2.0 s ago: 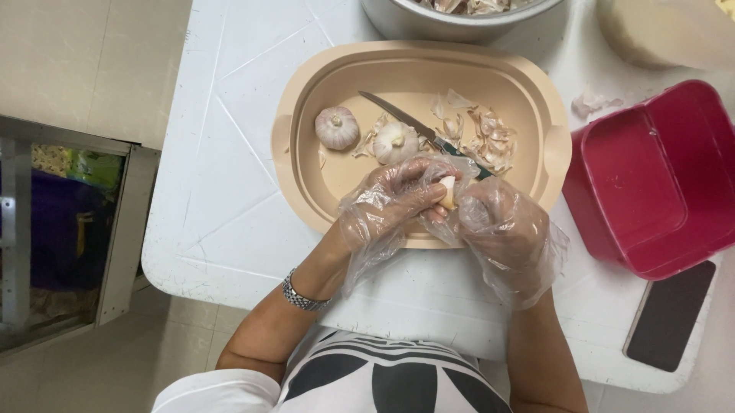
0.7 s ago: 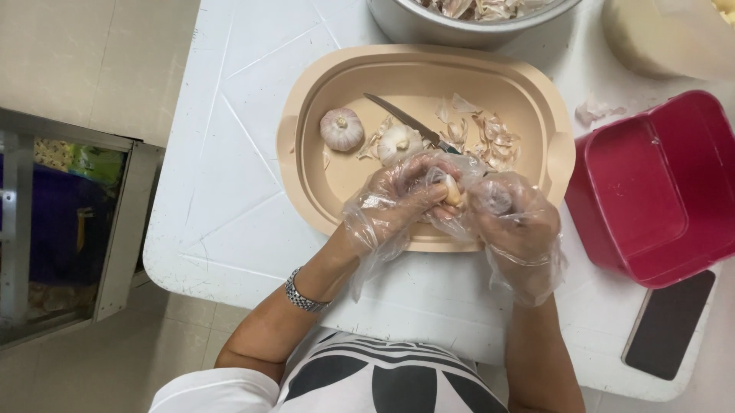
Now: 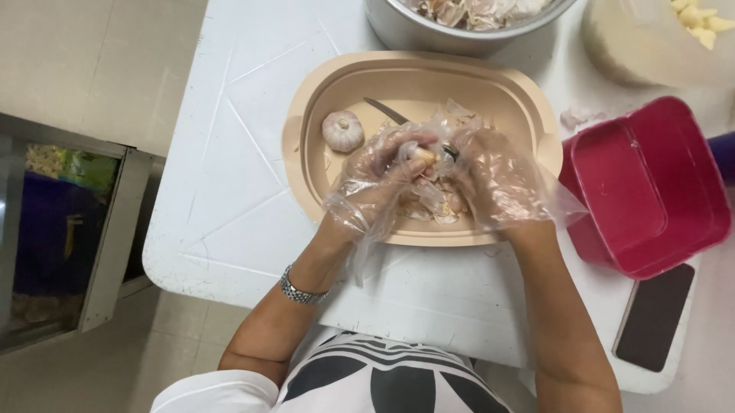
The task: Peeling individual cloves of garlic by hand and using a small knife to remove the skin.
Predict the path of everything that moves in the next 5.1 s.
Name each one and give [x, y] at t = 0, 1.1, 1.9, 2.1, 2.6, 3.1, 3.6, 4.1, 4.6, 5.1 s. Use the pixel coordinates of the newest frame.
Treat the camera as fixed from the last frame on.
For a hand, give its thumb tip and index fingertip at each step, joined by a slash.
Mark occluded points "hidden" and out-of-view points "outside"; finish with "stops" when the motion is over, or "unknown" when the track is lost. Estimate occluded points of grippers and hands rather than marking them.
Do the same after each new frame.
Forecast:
garlic clove: [424, 155] [436, 178] [433, 180] [437, 183] [438, 189] [441, 189] [444, 195] [443, 197] [441, 193] [440, 186]
left hand: [429, 155]/[429, 131] [428, 165]/[437, 161] [428, 170]/[443, 183] [433, 165]/[448, 177] [436, 168]/[451, 185] [437, 173]/[457, 176] [442, 176]/[451, 183] [438, 173]/[441, 181] [437, 172]/[437, 187] [430, 164]/[426, 173]
right hand: [456, 157]/[469, 132] [471, 200]/[479, 193] [450, 181]/[455, 187] [456, 176]/[464, 195] [443, 192]/[447, 185] [457, 193]/[469, 199] [442, 198]/[471, 216] [451, 205]/[453, 202] [437, 192]/[464, 210] [436, 203]/[433, 189]

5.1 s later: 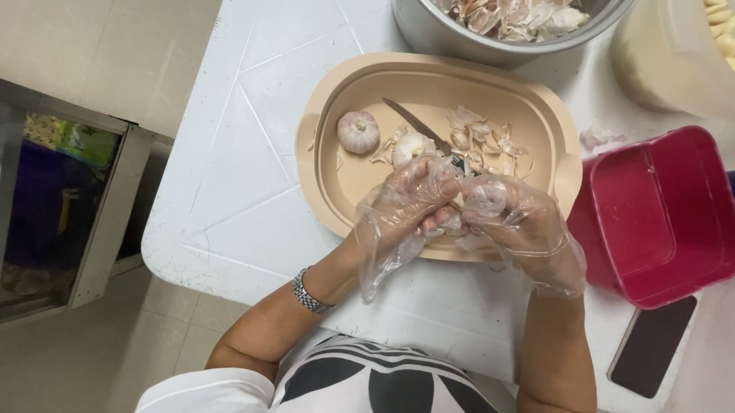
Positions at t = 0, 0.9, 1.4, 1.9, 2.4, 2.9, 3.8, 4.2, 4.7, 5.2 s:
garlic clove: [458, 200] [457, 191] [460, 182] [451, 180] [458, 191] [462, 197] [462, 190] [465, 186] [459, 184] [435, 160]
left hand: [449, 176]/[443, 183] [453, 168]/[456, 171] [454, 182]/[469, 165] [452, 180]/[463, 161] [457, 192]/[463, 169] [462, 199]/[462, 184] [425, 189]/[462, 188] [466, 191]/[470, 176] [463, 190]/[471, 162] [441, 165]/[445, 129]
right hand: [454, 217]/[452, 203] [463, 202]/[467, 192] [472, 166]/[480, 144] [456, 183]/[468, 177] [474, 206]/[476, 196] [479, 217]/[469, 206] [472, 210]/[462, 176] [470, 184]/[464, 167] [465, 171]/[475, 165] [493, 175]/[505, 161]

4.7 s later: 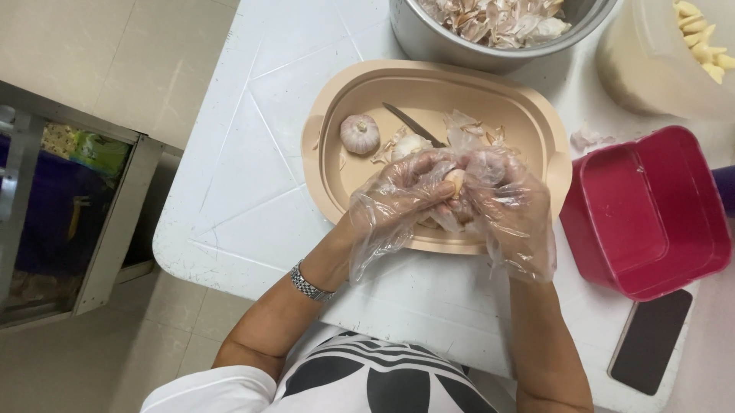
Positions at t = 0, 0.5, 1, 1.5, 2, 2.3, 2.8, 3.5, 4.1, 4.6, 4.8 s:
garlic clove: [455, 180] [431, 155] [418, 152] [408, 131] [422, 122] [430, 129] [434, 130] [436, 132] [437, 136] stops
small knife with a dark green handle: [438, 143] [438, 143] [445, 148] [479, 180] [499, 219] [489, 214] [486, 210] [487, 211] stops
left hand: [459, 184]/[466, 159] [437, 159]/[440, 127] [426, 144]/[425, 105] [409, 134]/[425, 108] [424, 126]/[434, 102] [438, 139]/[438, 114] [437, 137]/[439, 118] [438, 138]/[444, 115] [434, 141]/[443, 121] [439, 137]/[449, 124] [440, 138]/[449, 123]
right hand: [460, 168]/[470, 162] [487, 171]/[498, 159] [481, 150]/[479, 118] [499, 227]/[495, 192] [516, 247]/[505, 225] [519, 270]/[522, 246] [495, 248]/[497, 223] [499, 245]/[496, 222] [496, 244]/[491, 223] stops

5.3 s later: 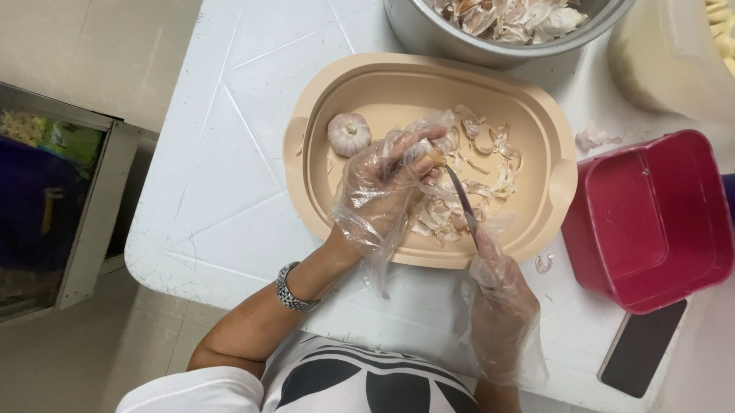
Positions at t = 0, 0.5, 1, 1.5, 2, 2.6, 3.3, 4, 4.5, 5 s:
garlic clove: [432, 155] [436, 164] [448, 176] [473, 204] [474, 208] [472, 213] [475, 206] [478, 223] [469, 210] [416, 129]
small knife with a dark green handle: [473, 225] [531, 212] [486, 243] [482, 238] [474, 240] [485, 218] [472, 233] [494, 214] [525, 155] [467, 154]
left hand: [434, 157]/[441, 135] [365, 186]/[418, 138] [451, 179]/[462, 170] [467, 209]/[495, 196] [477, 213]/[496, 188] [480, 200]/[478, 181] [487, 198]/[494, 174] [474, 198]/[487, 176] [460, 213]/[478, 190] [415, 120]/[439, 80]
right hand: [473, 267]/[480, 241] [515, 267]/[518, 250] [486, 277]/[499, 253] [464, 242]/[505, 230] [482, 241]/[456, 210] [474, 228]/[486, 202] [498, 233]/[444, 203] [483, 235]/[504, 204] [532, 190]/[544, 146] [628, 156]/[659, 166]

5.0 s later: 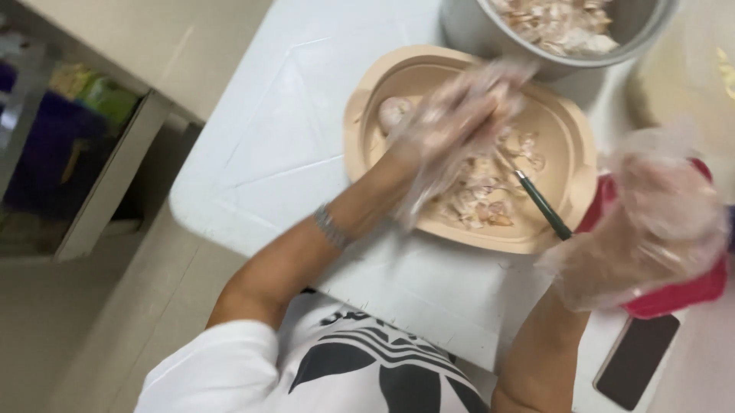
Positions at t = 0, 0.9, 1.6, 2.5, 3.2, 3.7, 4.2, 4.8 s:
garlic clove: [497, 101] hidden [507, 154] [505, 155] [509, 161] [509, 159] [516, 164] [516, 169]
left hand: [503, 89]/[524, 63] [507, 19]/[568, 35] [519, 146]/[524, 135] [511, 148]/[514, 141] [520, 151]/[520, 134] [516, 157]/[519, 145] [520, 159]/[529, 146] [518, 168]/[516, 148]
right hand: [665, 169]/[695, 178] [648, 209]/[661, 276] [563, 144]/[606, 164] [494, 163]/[515, 162] [513, 166]/[523, 168] [503, 167]/[522, 177] [520, 166]/[544, 164] [527, 169]/[526, 157]

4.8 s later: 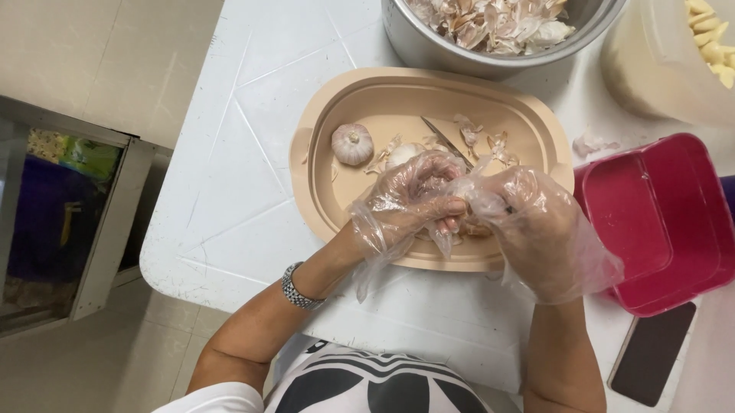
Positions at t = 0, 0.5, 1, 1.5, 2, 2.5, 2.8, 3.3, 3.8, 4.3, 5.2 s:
garlic clove: [464, 201] [464, 201] [464, 205] [457, 206] [458, 208] [456, 211] [455, 212] [454, 207] [448, 179] [453, 193] [452, 198]
left hand: [462, 205]/[458, 181] [461, 204]/[463, 188] [463, 203]/[462, 192] [462, 195]/[467, 193] [459, 196]/[465, 195] [453, 207]/[451, 207] [462, 194]/[462, 200] [450, 185]/[460, 190] [448, 170]/[461, 151] [449, 179]/[456, 169] [455, 183]/[454, 186]
right hand: [479, 195]/[474, 184] [488, 184]/[501, 168] [480, 209]/[481, 187] [481, 197]/[492, 193] [483, 205]/[488, 202] [486, 207]/[498, 189] [473, 209]/[479, 204] [476, 204]/[481, 203] [466, 186]/[477, 199] [454, 195]/[471, 199] [455, 204]/[477, 212]

